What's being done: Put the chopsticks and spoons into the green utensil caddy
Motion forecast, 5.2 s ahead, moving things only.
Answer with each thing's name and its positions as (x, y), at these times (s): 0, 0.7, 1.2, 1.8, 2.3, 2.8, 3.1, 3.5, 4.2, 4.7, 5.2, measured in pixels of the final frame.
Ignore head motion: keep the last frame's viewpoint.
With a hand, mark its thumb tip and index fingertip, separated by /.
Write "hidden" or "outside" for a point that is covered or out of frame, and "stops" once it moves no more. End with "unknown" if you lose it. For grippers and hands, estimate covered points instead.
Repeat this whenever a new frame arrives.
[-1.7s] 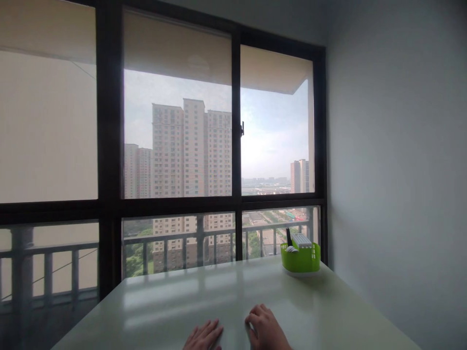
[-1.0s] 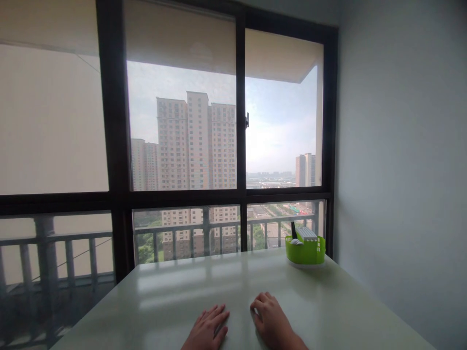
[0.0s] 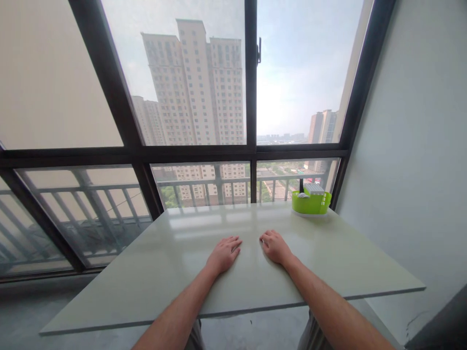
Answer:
green utensil caddy: (311, 201) (311, 201) (311, 201) (311, 201) (298, 207) (286, 213) (261, 224) (257, 228) stops
bunch of black chopsticks: (301, 186) (301, 186) (301, 186) (301, 186) (301, 186) (301, 186) (301, 186) (301, 186) (245, 207) (218, 227) (186, 249)
left hand: (239, 250)/(242, 242) (238, 250)/(241, 242) (237, 250)/(241, 242) (238, 250)/(241, 242) (238, 250)/(241, 243) (238, 251)/(241, 243) (228, 240)/(228, 233) (225, 232)/(225, 225) (253, 204)/(250, 206) unknown

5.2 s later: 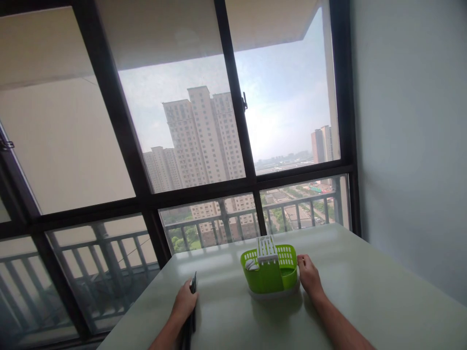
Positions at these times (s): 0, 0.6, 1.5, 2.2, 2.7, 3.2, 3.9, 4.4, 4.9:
green utensil caddy: (270, 271) (270, 271) (270, 271) (270, 271) (270, 271) (262, 264) (209, 252) (188, 255) (186, 256)
bunch of white spoons: (252, 265) (252, 265) (205, 257) (167, 322) (167, 315) stops
left hand: (199, 292)/(195, 280) (240, 275)/(237, 254) (202, 250)/(202, 254) (178, 291)/(173, 299) (175, 275)/(175, 279) (265, 282)/(254, 263) (203, 257)/(199, 250) (176, 264)/(169, 262) unknown
right hand: (300, 256)/(297, 261) (300, 257)/(298, 260) (300, 257)/(298, 261) (300, 257)/(298, 262) (299, 257)/(297, 261) (291, 262)/(287, 262) (284, 277)/(279, 271) stops

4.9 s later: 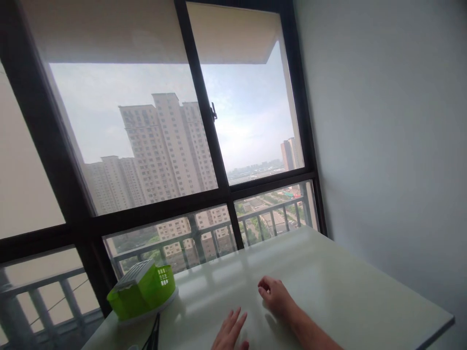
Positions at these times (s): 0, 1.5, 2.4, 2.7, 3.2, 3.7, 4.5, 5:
bunch of black chopsticks: (153, 336) (153, 336) (153, 336) (153, 336) outside outside (232, 341) (264, 322)
right hand: (261, 290)/(258, 290) (259, 312)/(250, 307) (261, 306)/(254, 299) (260, 301)/(253, 294) (262, 299)/(255, 292) (261, 298)/(256, 293) (262, 297)/(262, 303) (269, 287)/(268, 289)

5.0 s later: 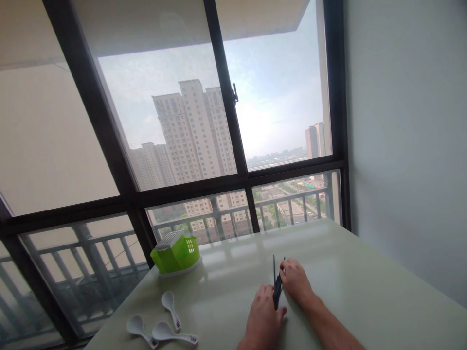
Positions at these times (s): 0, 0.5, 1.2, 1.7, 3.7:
bunch of black chopsticks: (276, 297) (277, 299) (270, 286) (270, 285) (295, 303)
left hand: (282, 312)/(278, 292) outside/(291, 332) (294, 321)/(295, 315) (290, 316)/(298, 309) (333, 345)/(330, 341)
right hand: (283, 269)/(282, 270) (275, 265)/(271, 257) (261, 270)/(255, 267) (261, 264)/(255, 261) (286, 278)/(281, 282)

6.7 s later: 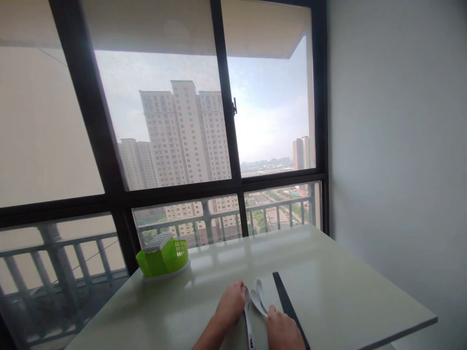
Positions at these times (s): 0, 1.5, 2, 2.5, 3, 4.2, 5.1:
green utensil caddy: (163, 259) (163, 259) (166, 258) (210, 249) (253, 243) stops

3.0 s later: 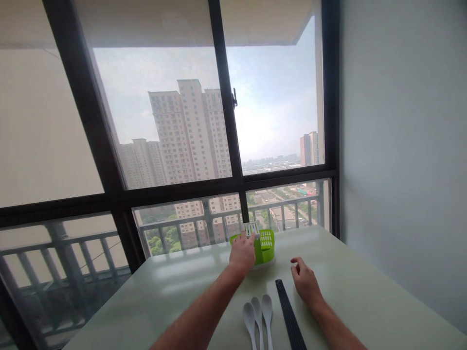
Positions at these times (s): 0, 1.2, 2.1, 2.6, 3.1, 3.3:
pair of black chopsticks: hidden hidden hidden (305, 324) (305, 313) (288, 282)
left hand: (252, 247)/(253, 234) (218, 285)/(220, 282) (221, 287)/(222, 283) (221, 288)/(223, 284) (222, 288)/(224, 286) (225, 288)/(227, 289)
right hand: (294, 266)/(291, 264) (294, 310)/(304, 314) (297, 318)/(302, 314) (295, 315)/(304, 316) (298, 298)/(303, 307) (284, 277)/(290, 285)

